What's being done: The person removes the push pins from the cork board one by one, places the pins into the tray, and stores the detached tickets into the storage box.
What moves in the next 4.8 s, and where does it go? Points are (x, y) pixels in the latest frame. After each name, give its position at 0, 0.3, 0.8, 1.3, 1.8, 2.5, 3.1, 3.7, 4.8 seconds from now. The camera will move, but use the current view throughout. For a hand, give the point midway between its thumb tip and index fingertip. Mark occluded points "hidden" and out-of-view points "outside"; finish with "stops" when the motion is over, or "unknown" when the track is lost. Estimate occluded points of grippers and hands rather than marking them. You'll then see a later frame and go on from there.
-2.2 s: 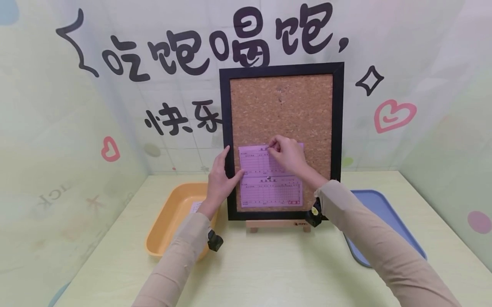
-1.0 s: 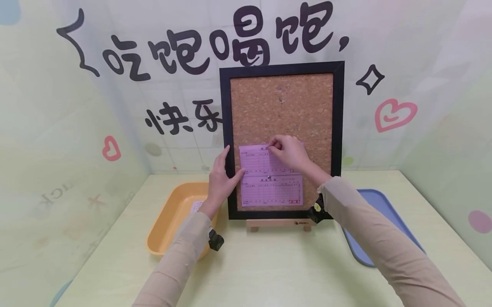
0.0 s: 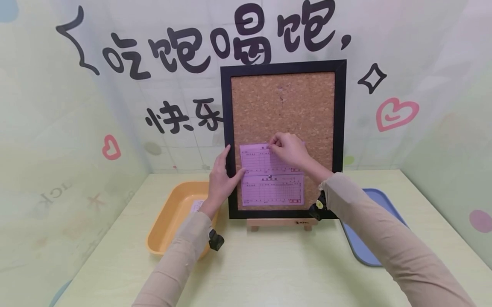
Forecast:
small metal push pin: (270, 144) (270, 144) (273, 147) (282, 154) hidden hidden hidden hidden hidden
left hand: (231, 157) (231, 157) (230, 156) (230, 157) (229, 157) (230, 151) (237, 147) (237, 148) (240, 152)
right hand: (263, 146) (263, 147) (265, 152) (274, 158) (280, 163) stops

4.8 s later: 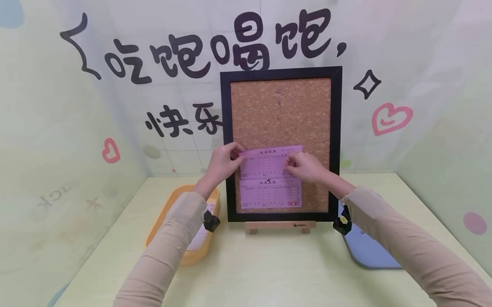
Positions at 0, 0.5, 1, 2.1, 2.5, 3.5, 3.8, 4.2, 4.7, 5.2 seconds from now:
pink paper ticket: (271, 163) (264, 161) (225, 166) (186, 203) (187, 212) (194, 227) stops
small metal push pin: hidden hidden (312, 187) (345, 219) (357, 224) (363, 232) stops
left hand: (239, 155) (228, 151) (188, 163) (150, 204) (151, 214) (171, 232) (173, 234) (172, 235) (173, 230) (200, 205)
right hand: (278, 169) (282, 172) (306, 186) (338, 216) (349, 222) (357, 230) (353, 230) (352, 230) (353, 228) (350, 212)

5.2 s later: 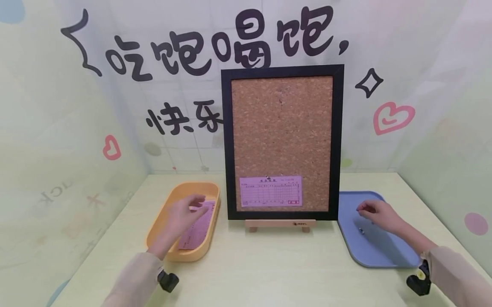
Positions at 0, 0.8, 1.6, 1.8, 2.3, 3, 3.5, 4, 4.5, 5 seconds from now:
left hand: (200, 203) (230, 189) (233, 188) stops
right hand: (350, 211) (322, 199) (281, 182) (275, 180) (267, 179) stops

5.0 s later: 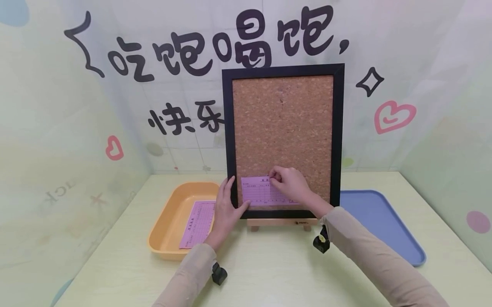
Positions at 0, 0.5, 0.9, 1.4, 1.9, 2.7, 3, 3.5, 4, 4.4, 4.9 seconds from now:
pink paper ticket: (272, 191) (272, 191) (272, 191) (272, 191) (272, 191) (273, 190) (273, 191) (273, 191) (267, 187) (235, 185) (208, 191)
small metal push pin: (271, 177) (270, 178) (275, 183) hidden hidden hidden hidden hidden hidden (331, 195) (342, 203)
right hand: (264, 179) (264, 180) (268, 187) (277, 195) (277, 196) (278, 196) (277, 196) (277, 196) (291, 196) (324, 196) (335, 203)

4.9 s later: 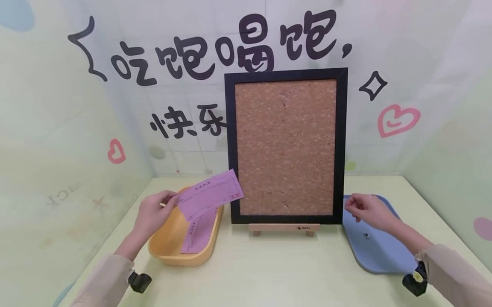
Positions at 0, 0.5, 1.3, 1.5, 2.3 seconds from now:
pink paper ticket: (210, 195) (182, 204) (191, 220) (194, 223) (201, 227)
small metal push pin: (346, 208) (357, 216) (364, 232) (364, 233) (364, 237)
left hand: (172, 197) (152, 216) (166, 228) (168, 230) (176, 237)
right hand: (339, 208) (350, 216) (357, 231) (356, 234) (356, 237)

